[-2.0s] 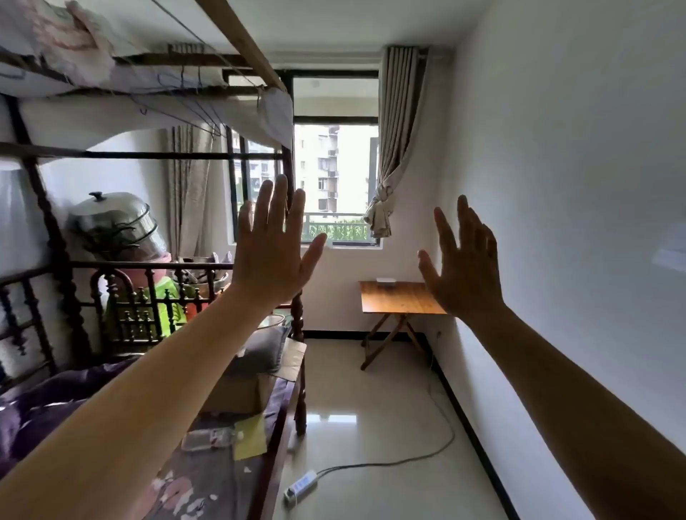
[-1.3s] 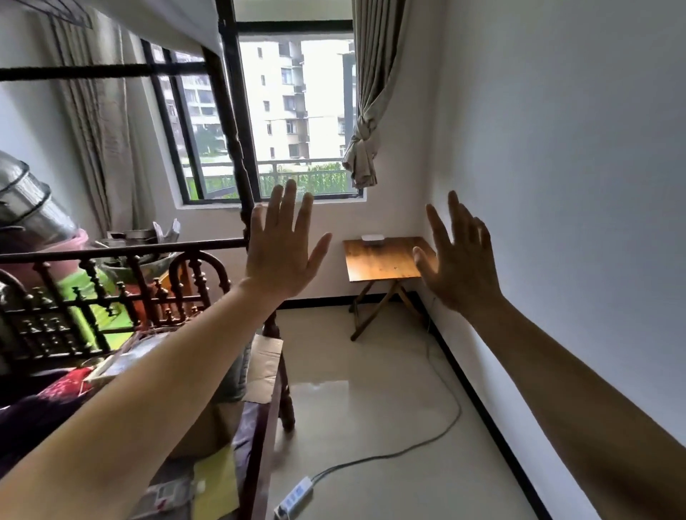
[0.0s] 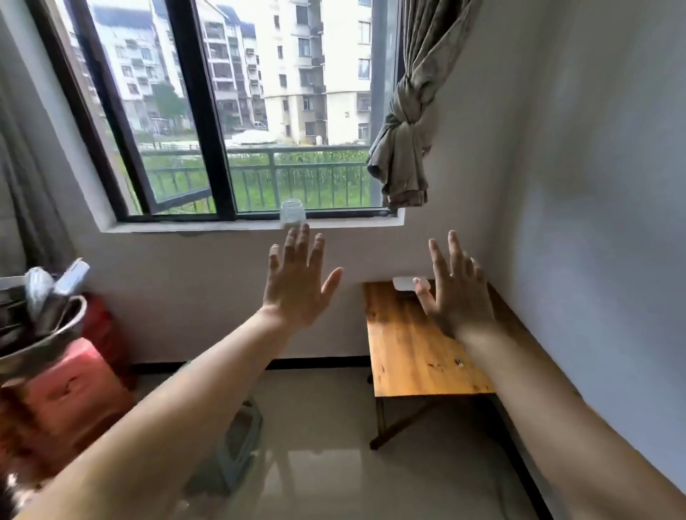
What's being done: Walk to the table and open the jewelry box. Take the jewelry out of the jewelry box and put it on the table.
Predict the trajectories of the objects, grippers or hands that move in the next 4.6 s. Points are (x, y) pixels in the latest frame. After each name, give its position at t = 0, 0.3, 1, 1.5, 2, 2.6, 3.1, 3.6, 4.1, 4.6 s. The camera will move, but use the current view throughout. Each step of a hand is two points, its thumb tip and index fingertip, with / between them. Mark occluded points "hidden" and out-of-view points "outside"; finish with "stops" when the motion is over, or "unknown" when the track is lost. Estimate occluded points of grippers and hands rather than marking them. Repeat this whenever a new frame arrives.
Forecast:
clear jewelry box with white lid: (407, 285) (407, 285) (407, 285) (407, 285) (407, 285) (419, 300) (417, 306) stops
left hand: (338, 267)/(317, 232) (321, 220)/(305, 198) (371, 224)/(370, 216) (403, 248)/(401, 244) (403, 277)/(398, 274) (407, 301)/(404, 289) (403, 310)/(402, 299) (398, 286)/(399, 290) (394, 289)/(392, 289) (394, 300)/(399, 305)
right hand: (418, 282)/(436, 241) (384, 235)/(397, 207) (419, 236)/(436, 222) (444, 263)/(461, 257) (430, 289)/(442, 286) (430, 305)/(440, 305) (430, 307)/(440, 310) (421, 313)/(438, 315) (415, 311)/(436, 315) (412, 314)/(414, 312)

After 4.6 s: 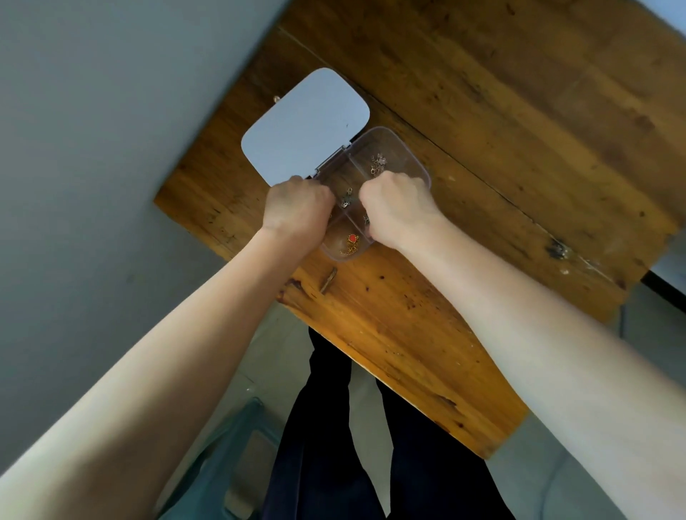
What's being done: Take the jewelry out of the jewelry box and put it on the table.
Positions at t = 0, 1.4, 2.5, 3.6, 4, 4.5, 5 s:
gold necklace with red pendant: (350, 242) (350, 242) hidden (356, 216) (474, 227) (452, 276) (421, 255)
thin silver chain with charms: (347, 198) (347, 198) (347, 198) (408, 179) (490, 237) (528, 282) (562, 279)
left hand: (302, 210)/(317, 204) (405, 307)/(410, 297) (368, 238)/(358, 252) (363, 227)/(363, 232) (465, 231)/(467, 241) (426, 261)/(429, 271) (398, 226)/(397, 233)
right hand: (379, 213)/(376, 200) (481, 310)/(478, 301) (377, 193)/(348, 179) (449, 157)/(450, 160) (534, 235)/(536, 234) (591, 273)/(591, 257) (627, 259)/(635, 241)

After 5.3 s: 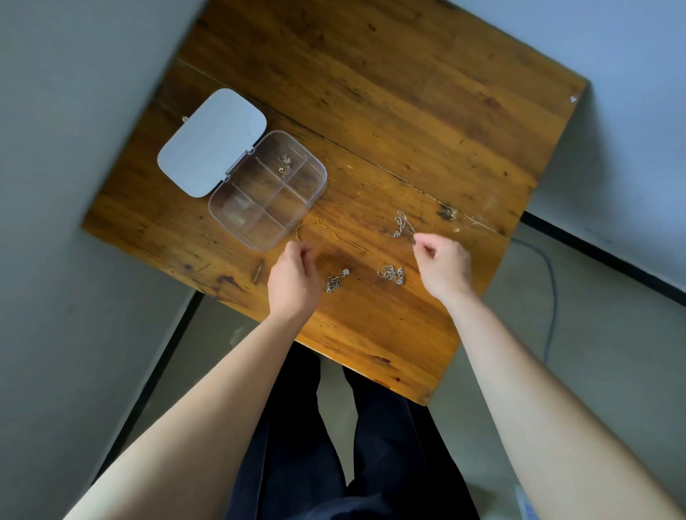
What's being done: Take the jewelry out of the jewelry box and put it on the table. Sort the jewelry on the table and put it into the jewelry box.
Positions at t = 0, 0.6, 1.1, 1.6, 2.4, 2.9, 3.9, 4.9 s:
silver necklace with square pendant: (336, 281) (336, 281) (336, 281) (336, 281) (336, 281) (336, 281) (340, 275) (223, 184)
silver necklace with round pendant: (392, 274) (392, 274) (392, 274) (392, 274) (392, 274) (390, 278) (385, 285) (302, 163)
gold necklace with red pendant: (316, 227) (305, 247) stops
small rose-gold chain: (284, 165) (284, 165) (282, 163) (280, 160) (357, 216) (361, 221) stops
left hand: (305, 252)/(307, 253) (264, 233)/(251, 214) (264, 230)/(249, 209) (266, 229)/(251, 208) (295, 296)/(295, 269) (290, 300)/(297, 262) (309, 305)/(328, 286) (210, 182)/(213, 171)
right hand: (419, 244)/(414, 236) (299, 162)/(287, 152) (294, 156)/(288, 151) (289, 150)/(289, 149) (363, 213)/(359, 207) (371, 239)/(374, 214) (393, 298)/(391, 277) (306, 164)/(306, 161)

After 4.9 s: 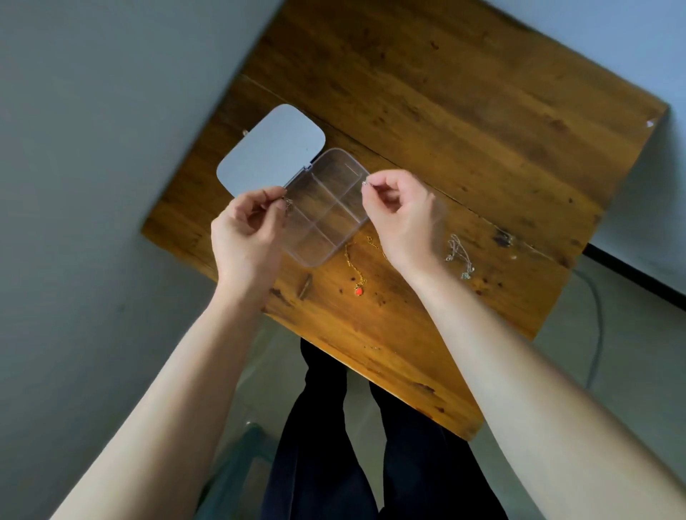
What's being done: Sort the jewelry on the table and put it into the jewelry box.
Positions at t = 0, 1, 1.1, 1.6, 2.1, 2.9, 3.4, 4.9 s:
silver necklace with square pendant: (287, 203) (286, 221) stops
silver necklace with round pendant: (364, 184) (314, 203) stops
thin silver chain with charms: (460, 256) (460, 256) (460, 256) (460, 256) (457, 259) (462, 267) (437, 257) (342, 226)
small rose-gold chain: (414, 243) (414, 243) (414, 243) (414, 243) (409, 239) hidden hidden (312, 256)
left hand: (277, 201)/(283, 191) (270, 211)/(274, 204) (275, 213)/(280, 203) (381, 267)/(383, 253) (396, 270)/(407, 260) (392, 245)/(398, 240) (321, 250)/(326, 246) (318, 311)/(292, 284)
right hand: (371, 186)/(371, 183) (327, 198)/(321, 187) (342, 199)/(335, 191) (447, 258)/(457, 240) (458, 286)/(464, 255) (459, 287)/(466, 282) (427, 256)/(425, 249) (350, 296)/(384, 235)

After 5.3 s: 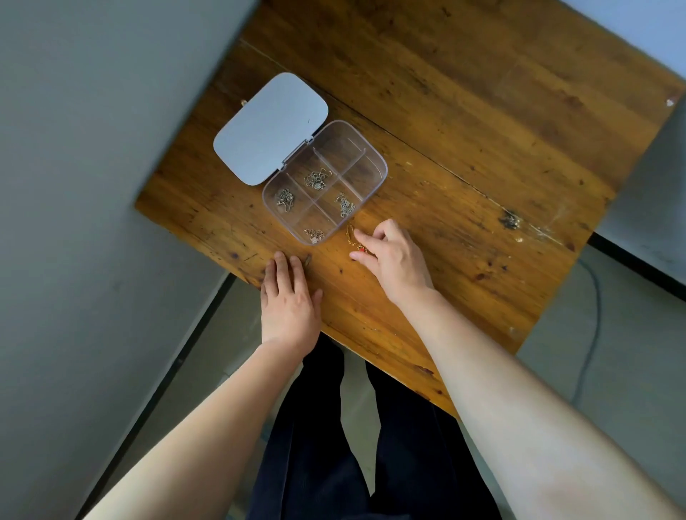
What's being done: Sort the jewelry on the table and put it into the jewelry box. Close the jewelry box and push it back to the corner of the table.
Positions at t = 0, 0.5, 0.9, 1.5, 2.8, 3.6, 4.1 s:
clear jewelry box with white lid: (325, 182) (325, 182) (325, 182) (325, 182) (317, 179) (321, 181) (249, 97)
gold necklace with red pendant: (356, 242) (413, 217) (460, 195) (532, 163) (525, 172) stops
left hand: (318, 289)/(291, 259) (332, 292)/(328, 265) (439, 243)/(435, 204) (446, 239)/(436, 204) (221, 154)/(225, 145) (287, 219)/(266, 202) (234, 151)/(215, 130)
right hand: (357, 255)/(360, 230) (420, 260)/(424, 258) (546, 156)/(545, 150) (518, 177)/(535, 154) (371, 149)/(372, 163) (373, 171)/(373, 158) (295, 92)/(302, 65)

